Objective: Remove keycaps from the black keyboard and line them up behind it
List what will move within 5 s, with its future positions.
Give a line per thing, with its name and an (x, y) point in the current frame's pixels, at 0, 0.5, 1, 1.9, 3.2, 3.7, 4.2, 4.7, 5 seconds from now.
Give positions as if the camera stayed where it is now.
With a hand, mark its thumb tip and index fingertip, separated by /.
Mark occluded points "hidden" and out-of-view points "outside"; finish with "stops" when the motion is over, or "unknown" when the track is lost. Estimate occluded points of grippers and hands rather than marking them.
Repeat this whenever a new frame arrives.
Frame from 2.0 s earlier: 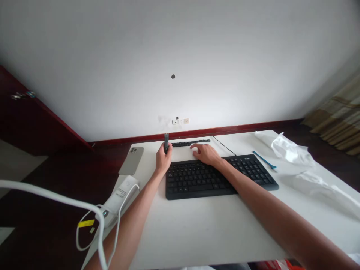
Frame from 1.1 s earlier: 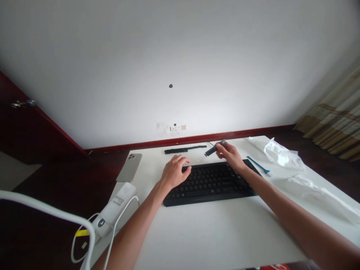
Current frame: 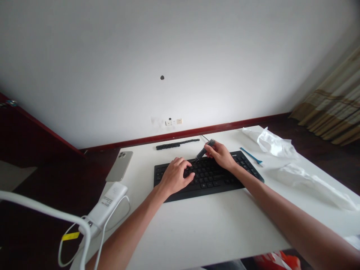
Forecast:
black keycap puller tool: (205, 149) (203, 150) (193, 157) (200, 149) (203, 149) (193, 153) (180, 151) (195, 149) (205, 150)
left hand: (193, 173)/(192, 168) (190, 170)/(191, 165) (190, 169)/(188, 170) (192, 168)/(191, 168) stops
right hand: (205, 145)/(206, 149) (202, 148)/(203, 153) (190, 164)/(196, 164) (195, 154)/(196, 157) (199, 153)/(198, 157) (188, 160)/(195, 161) (179, 155)/(186, 153) (190, 154)/(199, 160) (197, 153)/(204, 161)

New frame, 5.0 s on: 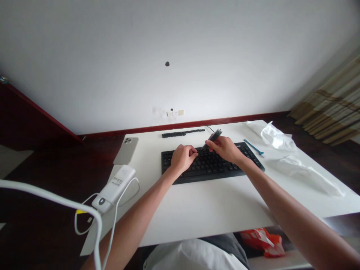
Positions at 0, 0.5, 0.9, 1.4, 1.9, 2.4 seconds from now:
black keycap puller tool: (213, 138) (203, 139) (206, 153) (209, 148) (214, 146) (216, 145)
right hand: (205, 141)/(211, 149) (201, 149)/(202, 148) (204, 156)/(198, 154) (202, 154)/(199, 154) (203, 154)/(201, 152) (204, 152)/(203, 150)

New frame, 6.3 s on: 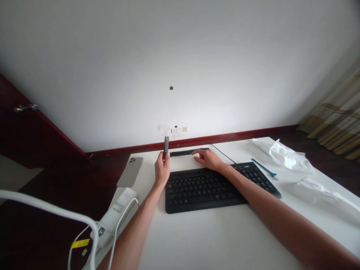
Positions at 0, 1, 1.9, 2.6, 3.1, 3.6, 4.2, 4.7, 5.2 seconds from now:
black keycap puller tool: (166, 147) (188, 154) (223, 152) (219, 156) (217, 157) (214, 163) (219, 158) stops
left hand: (169, 153)/(170, 157) (184, 161)/(182, 160) (215, 188)/(210, 171) (221, 204)/(211, 175) (222, 203)/(213, 176) (211, 186)/(207, 177) (210, 185)/(211, 175) stops
right hand: (195, 158)/(193, 155) (187, 152)/(184, 157) (222, 150)/(218, 154) (218, 155)/(216, 159) (215, 158)/(213, 162) (213, 168)/(211, 170) (219, 162)/(213, 163) (215, 169)/(212, 165) (211, 167)/(210, 167)

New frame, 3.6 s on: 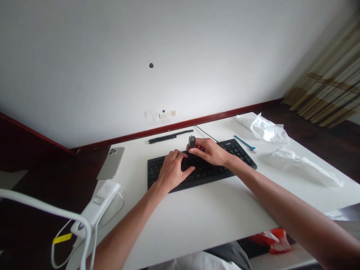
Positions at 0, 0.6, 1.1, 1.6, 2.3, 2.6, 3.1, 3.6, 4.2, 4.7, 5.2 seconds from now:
black keycap puller tool: (192, 144) (197, 139) (198, 138) (198, 138) (200, 135) (203, 134) (202, 137) (197, 141) (196, 143) (185, 145) (196, 139)
left hand: (192, 166)/(188, 158) (191, 165)/(192, 156) (192, 165)/(194, 156) (191, 165)/(193, 157) (190, 163)/(191, 157) (186, 161)/(187, 157) (191, 165)/(190, 157) (190, 164)/(193, 158) (202, 176)/(193, 157) (204, 177)/(191, 159) unknown
right hand: (189, 149)/(190, 152) (196, 143)/(193, 144) (193, 150)/(192, 146) (191, 149)/(191, 148) (192, 146)/(193, 146) (193, 144)/(193, 143) (193, 149)/(193, 146) (191, 152)/(190, 152) (189, 153)/(186, 152) (184, 155)/(186, 154) (189, 150)/(189, 150)

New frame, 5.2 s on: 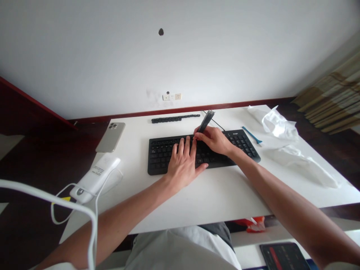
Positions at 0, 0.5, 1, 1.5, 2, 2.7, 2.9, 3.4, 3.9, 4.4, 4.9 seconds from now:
black keycap puller tool: (204, 124) (198, 124) (196, 127) (199, 127) (205, 125) (208, 124) (209, 122) (200, 123) (183, 123) (150, 115) (152, 115)
black keycap: hidden hidden hidden hidden hidden hidden hidden hidden hidden (197, 136) (194, 126)
right hand: (196, 134)/(194, 135) (192, 133)/(194, 136) (191, 140)/(195, 140) (192, 140)/(193, 140) (194, 141)/(195, 142) (194, 137)/(195, 138) (194, 133)/(195, 135) (185, 130)/(192, 131) (185, 140)/(187, 137) (196, 145)/(191, 139) (195, 129)/(193, 126)

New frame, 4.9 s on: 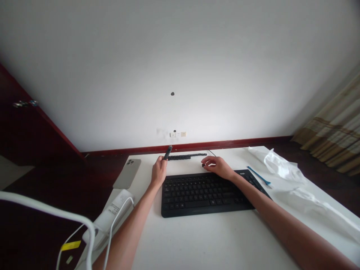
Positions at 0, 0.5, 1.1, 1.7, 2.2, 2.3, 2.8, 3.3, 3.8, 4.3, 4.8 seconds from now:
black keycap: (204, 165) (196, 160) (195, 159) (194, 158) stops
right hand: (205, 167)/(202, 165) (197, 161)/(194, 163) (197, 160)/(194, 158) (197, 161)/(195, 163) (199, 159)/(197, 160) (199, 159)/(196, 159) (198, 159)/(194, 158) (197, 161)/(193, 161) stops

